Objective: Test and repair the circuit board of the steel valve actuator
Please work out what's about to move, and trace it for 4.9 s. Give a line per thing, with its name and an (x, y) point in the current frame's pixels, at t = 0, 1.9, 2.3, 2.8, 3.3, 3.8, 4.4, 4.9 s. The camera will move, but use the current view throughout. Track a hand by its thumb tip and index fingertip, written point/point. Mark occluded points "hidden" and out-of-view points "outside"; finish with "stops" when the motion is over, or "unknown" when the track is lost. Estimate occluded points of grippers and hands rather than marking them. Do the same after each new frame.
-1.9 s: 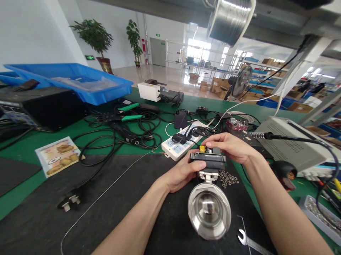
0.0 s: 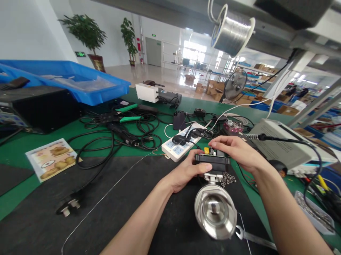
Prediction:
steel ball valve with black actuator and circuit board: (214, 190) (220, 194) (221, 197) (221, 198) (226, 204) (233, 210) (233, 209) (229, 208)
left hand: (210, 166)/(207, 154) (218, 170)/(213, 154) (217, 171)/(213, 154) (220, 173)/(214, 155) (226, 183)/(217, 154) (233, 199)/(224, 157) (237, 203)/(225, 157) (232, 202)/(223, 155)
right hand: (212, 145)/(208, 146) (222, 153)/(218, 150) (222, 152)/(218, 150) (222, 151)/(218, 150) (227, 155)/(222, 154) (236, 163)/(228, 162) (238, 164)/(230, 162) (243, 150)/(233, 149)

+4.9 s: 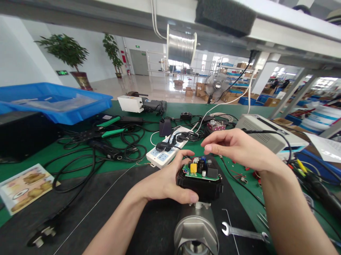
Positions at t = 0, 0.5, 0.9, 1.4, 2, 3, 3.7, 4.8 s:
left hand: (198, 201)/(197, 156) (198, 200)/(196, 157) (197, 197)/(196, 156) (199, 197)/(197, 157) (200, 193)/(196, 158) (201, 195)/(196, 158) (193, 208)/(193, 158) (198, 206)/(194, 158)
right hand: (205, 150)/(202, 150) (212, 149)/(212, 157) (214, 154)/(215, 162) (212, 154)/(214, 163) (211, 154)/(213, 162) (209, 152)/(209, 158) (181, 132)/(183, 130) (205, 135)/(203, 134)

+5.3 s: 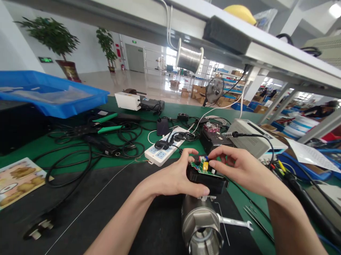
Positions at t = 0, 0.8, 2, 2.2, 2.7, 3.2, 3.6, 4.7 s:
steel ball valve with black actuator and circuit board: (204, 203) (200, 202) (194, 203) (193, 206) (192, 215) (194, 218) (195, 214) (194, 207)
left hand: (209, 195)/(201, 157) (203, 195)/(198, 154) (198, 164)/(195, 161) (196, 169)/(193, 162) (190, 183)/(191, 185) (193, 185)/(192, 187) (192, 179)/(188, 183) (188, 170)/(185, 176)
right hand: (212, 163)/(209, 161) (216, 187)/(209, 149) (198, 186)/(196, 155) (197, 191)/(195, 155) (200, 209)/(192, 160) (200, 211)/(192, 160) (199, 202)/(193, 160) (195, 188)/(191, 160)

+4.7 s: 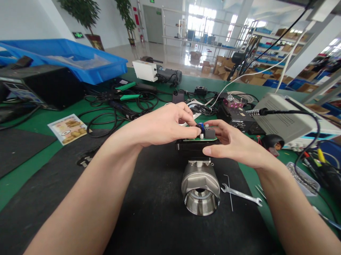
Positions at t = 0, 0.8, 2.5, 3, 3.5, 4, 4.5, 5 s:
steel ball valve with black actuator and circuit board: (199, 169) (202, 175) hidden (231, 191) (203, 184) (204, 171) stops
left hand: (197, 134)/(194, 140) (211, 141)/(203, 144) unknown
right hand: (202, 151)/(203, 128) (225, 176)/(210, 127) unknown

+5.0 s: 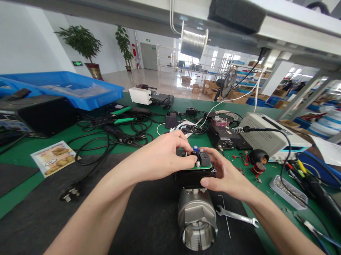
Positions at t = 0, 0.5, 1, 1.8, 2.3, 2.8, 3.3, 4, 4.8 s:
steel ball valve with black actuator and circuit board: (197, 196) (197, 196) (196, 196) (196, 194) (197, 194) (197, 194) (196, 194) (197, 195) (210, 219)
right hand: (200, 182)/(199, 152) (200, 184)/(199, 151) (200, 181)/(199, 151) (199, 179)/(198, 152) (199, 177)/(198, 153) (199, 177)/(198, 153) (199, 176)/(199, 153) (200, 177)/(199, 153) (234, 238)/(206, 171)

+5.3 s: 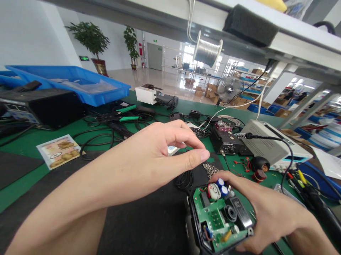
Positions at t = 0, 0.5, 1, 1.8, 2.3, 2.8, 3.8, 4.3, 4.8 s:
steel ball valve with black actuator and circuit board: (217, 223) (218, 231) (217, 231) (214, 229) (206, 221) (204, 200) (202, 194) (203, 193) (203, 190)
left hand: (206, 154)/(204, 156) (211, 158)/(208, 163) (214, 162)/(209, 167) (218, 186)/(219, 175) (220, 180)/(218, 175) (215, 153)/(212, 158) (212, 153)/(208, 151) (209, 144)/(204, 150) (204, 174)/(203, 146)
right hand: (245, 253)/(212, 182) outside/(210, 203) outside/(209, 202) outside/(209, 187) (222, 236)/(205, 173) (214, 190)/(206, 159) (209, 180)/(205, 157) (207, 179)/(204, 157) (209, 173)/(205, 156)

